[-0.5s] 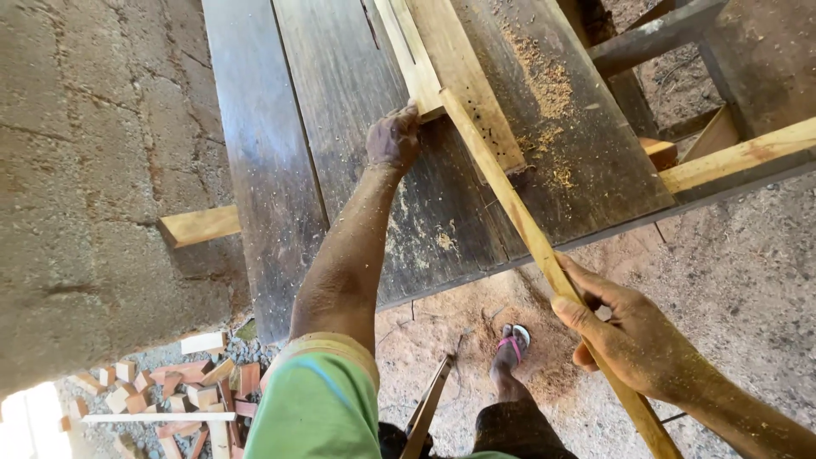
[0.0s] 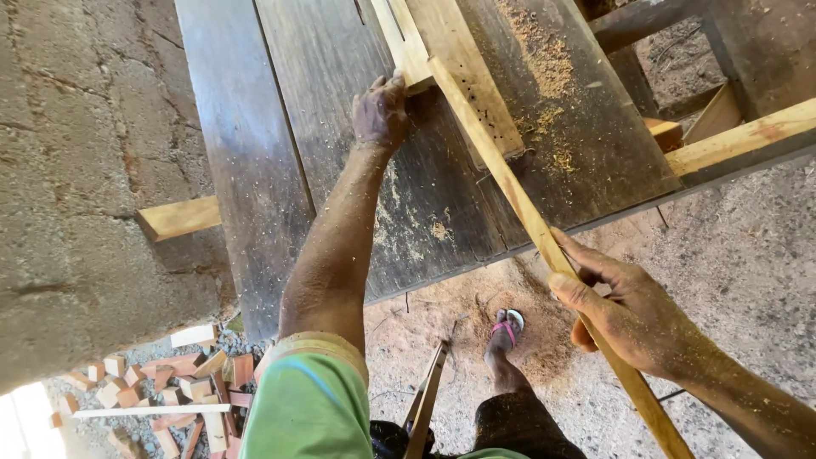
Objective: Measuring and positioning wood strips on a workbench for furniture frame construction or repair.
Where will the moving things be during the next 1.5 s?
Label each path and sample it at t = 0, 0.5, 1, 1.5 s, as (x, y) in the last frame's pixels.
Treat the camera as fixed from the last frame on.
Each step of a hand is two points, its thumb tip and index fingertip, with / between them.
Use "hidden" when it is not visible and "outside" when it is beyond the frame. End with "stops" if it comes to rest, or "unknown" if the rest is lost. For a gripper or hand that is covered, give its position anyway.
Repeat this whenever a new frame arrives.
long narrow wooden push stick: (555, 255) (551, 245) (544, 232) (540, 223)
left hand: (397, 80)/(402, 86) (394, 75)/(399, 74) (387, 64)/(396, 68) (388, 52)/(392, 63)
right hand: (555, 285)/(555, 239) (549, 270)/(549, 222) (541, 251)/(540, 206) (531, 236)/(529, 191)

